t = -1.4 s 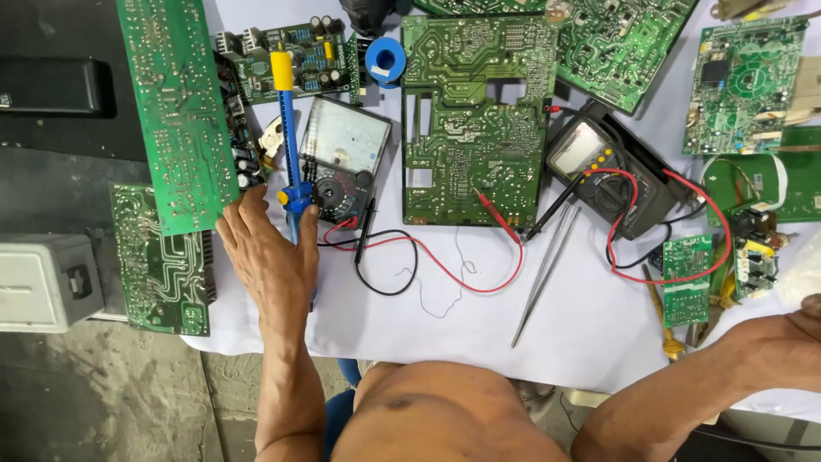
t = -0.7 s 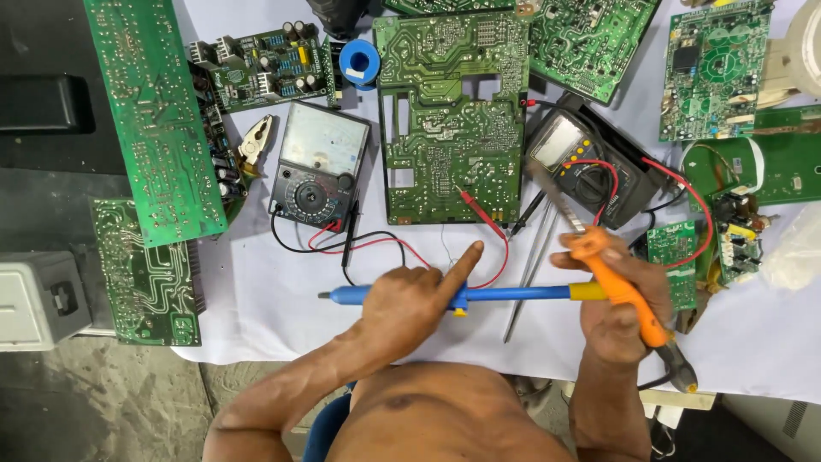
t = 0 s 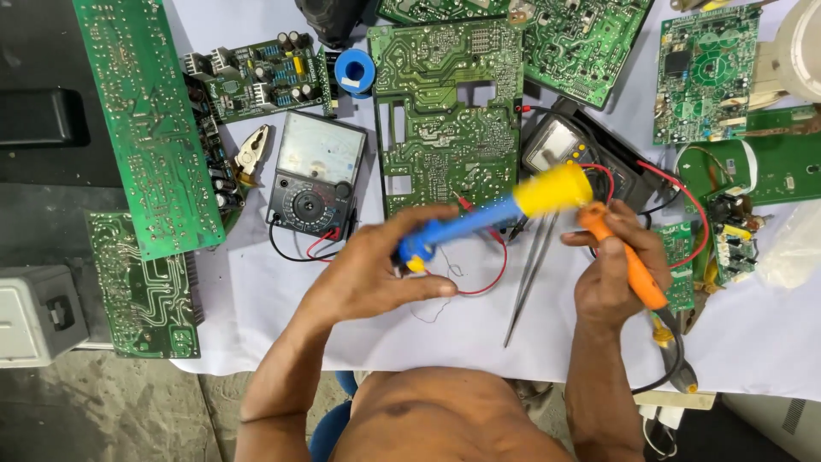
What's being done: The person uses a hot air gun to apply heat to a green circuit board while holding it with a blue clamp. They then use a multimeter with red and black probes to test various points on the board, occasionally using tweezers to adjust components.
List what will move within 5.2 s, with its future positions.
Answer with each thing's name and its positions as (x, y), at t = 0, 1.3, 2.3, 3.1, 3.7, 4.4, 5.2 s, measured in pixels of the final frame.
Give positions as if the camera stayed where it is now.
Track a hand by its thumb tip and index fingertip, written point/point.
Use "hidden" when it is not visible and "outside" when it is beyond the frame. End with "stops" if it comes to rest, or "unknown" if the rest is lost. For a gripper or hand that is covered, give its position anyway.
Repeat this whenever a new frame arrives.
blue and yellow desoldering pump: (446, 231) (354, 132) (489, 157) (399, 103) (509, 287) (453, 127) (425, 114)
orange-handled soldering iron: (613, 246) (578, 243) (603, 249) (549, 243) (665, 263) (583, 247) (551, 241)
left hand: (433, 287)/(440, 216) (415, 182)/(407, 92) (477, 221)/(468, 174) (429, 145)/(442, 83) (476, 292)/(479, 269) (465, 218)/(461, 151) (475, 157)/(473, 103)
right hand: (614, 244)/(613, 227) (576, 238)/(573, 219) (601, 244)/(603, 223) (538, 233)/(538, 220) (700, 315)/(692, 258) (578, 239)/(582, 224) (540, 234)/(542, 219)

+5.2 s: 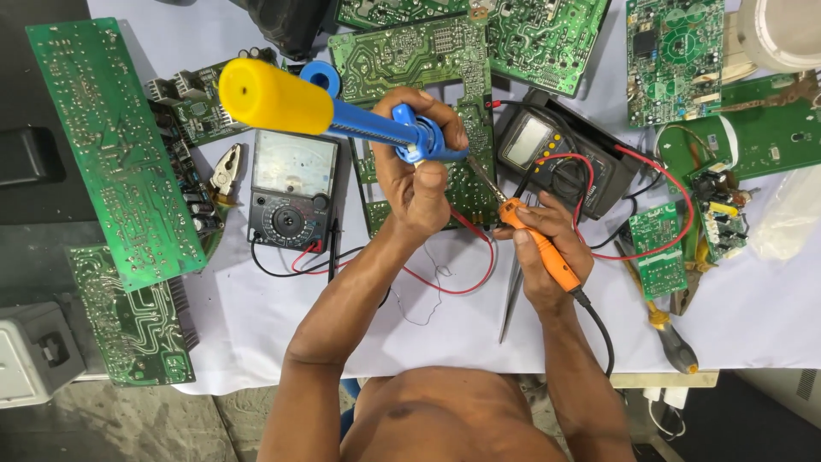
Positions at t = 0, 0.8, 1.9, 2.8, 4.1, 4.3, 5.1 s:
blue and yellow desoldering pump: (375, 127) (474, 299) (363, 83) (486, 292) (310, 111) (482, 267) (335, 69)
orange-handled soldering iron: (531, 237) (504, 280) (526, 234) (548, 250) (656, 240) (709, 238) (545, 205)
left hand: (428, 167)/(426, 109) (474, 307)/(477, 291) (415, 136)/(416, 79) (474, 301)/(482, 281) (415, 184)/(383, 114) (459, 276)/(457, 255) (358, 142)/(388, 58)
right hand: (519, 231)/(520, 216) (513, 326)/(490, 260) (512, 227)/(516, 212) (581, 290)/(560, 234) (651, 252)/(666, 218) (722, 284)/(722, 225) (536, 200)/(535, 182)

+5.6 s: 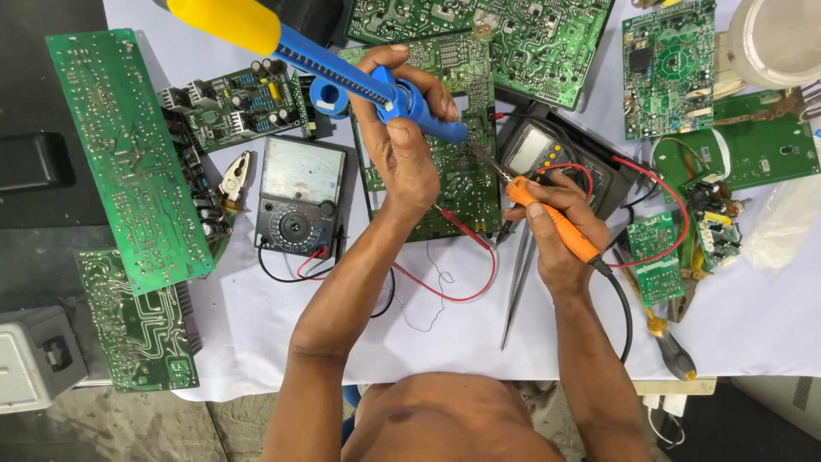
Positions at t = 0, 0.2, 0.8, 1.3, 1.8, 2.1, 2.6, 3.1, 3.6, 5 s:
blue and yellow desoldering pump: (363, 85) (383, 89) (497, 284) (470, 169) (345, 75) (380, 77) (500, 278) (482, 200) (351, 73) (432, 140)
orange-handled soldering iron: (544, 213) (542, 213) (581, 248) (596, 213) (549, 221) (544, 220) (627, 235) (622, 217) (542, 216) (588, 225)
left hand: (399, 131)/(406, 62) (421, 131)/(421, 75) (474, 291)/(486, 277) (448, 223)/(447, 185) (374, 113)/(397, 63) (419, 115)/(423, 75) (477, 293)/(483, 264) (454, 235)/(460, 202) (392, 112)/(392, 49) (455, 206)/(442, 162)
right hand: (535, 206)/(530, 192) (534, 207)/(530, 193) (590, 286)/(573, 229) (591, 210)/(594, 192) (538, 213)/(537, 198) (535, 213)/(534, 200) (658, 275)/(643, 214) (615, 210)/(620, 185) (530, 211)/(533, 194) (586, 220)/(585, 201)

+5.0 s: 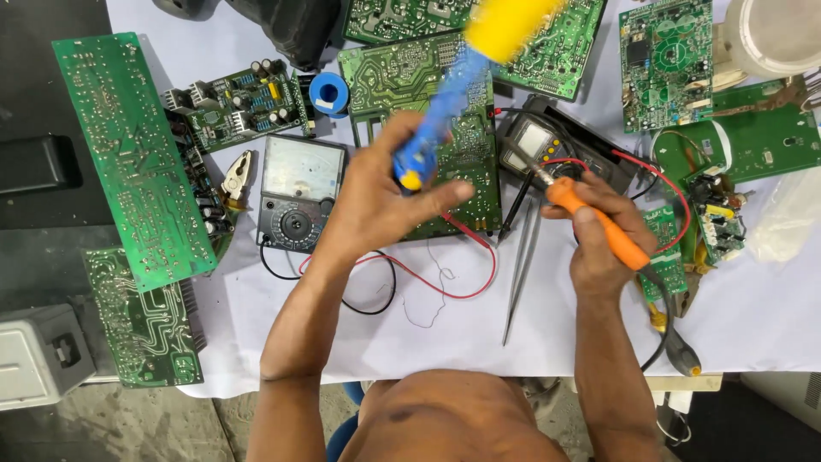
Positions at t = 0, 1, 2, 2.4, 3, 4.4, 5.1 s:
blue and yellow desoldering pump: (430, 132) (313, 155) (357, 80) (376, 87) (507, 282) (388, 114) (483, 294)
orange-handled soldering iron: (589, 217) (673, 217) (575, 215) (570, 212) (733, 241) (564, 213) (537, 260)
left hand: (454, 198)/(440, 155) (387, 191)/(386, 134) (389, 120)/(421, 96) (416, 121)/(428, 78) (477, 290)/(482, 264) (434, 147)/(433, 104) (492, 309)/(495, 287)
right hand: (587, 212)/(586, 193) (676, 229)/(680, 197) (563, 211)/(563, 193) (555, 208)/(554, 191) (766, 302)/(747, 225) (552, 205)/(551, 190) (541, 296)/(521, 237)

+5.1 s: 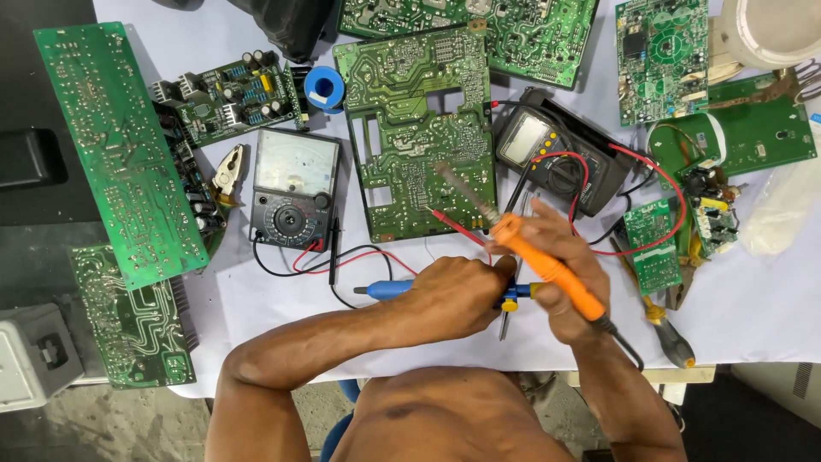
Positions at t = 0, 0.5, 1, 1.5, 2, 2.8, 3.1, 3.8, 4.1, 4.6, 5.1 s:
blue and yellow desoldering pump: (481, 293) (323, 87) (379, 79) (491, 172) (486, 302) (334, 118) (376, 137) (502, 298) (496, 297) (314, 133) (363, 136)
orange-handled soldering iron: (535, 258) (546, 240) (526, 244) (707, 277) (537, 281) (540, 237) (534, 234) (617, 253) (581, 265) (544, 237) (529, 242)
left hand: (491, 307)/(493, 286) (376, 135)/(378, 101) (420, 122)/(422, 76) (477, 235)/(454, 187) (486, 305)/(496, 277) (379, 144)/(388, 105) (430, 160)/(418, 113) (469, 311)/(481, 285) (483, 304)/(496, 275) (356, 177)/(366, 110) (410, 172)/(395, 99)
right hand: (540, 294)/(519, 235) (534, 239)/(541, 216) (511, 240)/(518, 222) (690, 301)/(716, 263) (546, 311)/(530, 261) (525, 233)/(528, 214) (523, 231)/(524, 213) (623, 292)/(613, 234) (613, 294)/(600, 237) (534, 233)/(535, 215) (509, 237)/(515, 218)

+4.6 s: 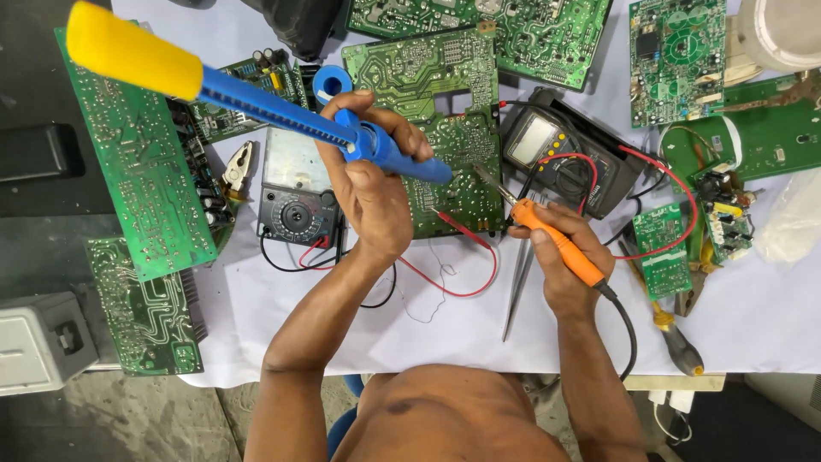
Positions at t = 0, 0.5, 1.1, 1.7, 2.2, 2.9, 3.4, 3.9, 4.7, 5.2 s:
blue and yellow desoldering pump: (314, 126) (365, 130) (490, 271) (472, 235) (353, 109) (456, 164) (476, 304) (359, 88) (382, 112) (297, 154)
orange-handled soldering iron: (549, 236) (533, 240) (691, 254) (620, 245) (530, 243) (741, 263) (537, 277) (531, 253) (536, 250) outside
left hand: (354, 171)/(368, 104) (411, 167)/(398, 93) (458, 291)/(468, 254) (446, 266)/(457, 221) (393, 155)/(401, 86) (468, 220)/(447, 187) (493, 314)/(490, 298) (410, 164)/(411, 84) (425, 155)/(425, 96) (333, 197)/(295, 159)
right hand: (539, 232)/(540, 214) (513, 235)/(520, 216) (701, 302)/(705, 240) (608, 251)/(624, 214) (515, 241)/(523, 219) (713, 287)/(748, 243) (537, 310)/(524, 246) (517, 251)/(526, 231) (527, 244)/(537, 226) outside

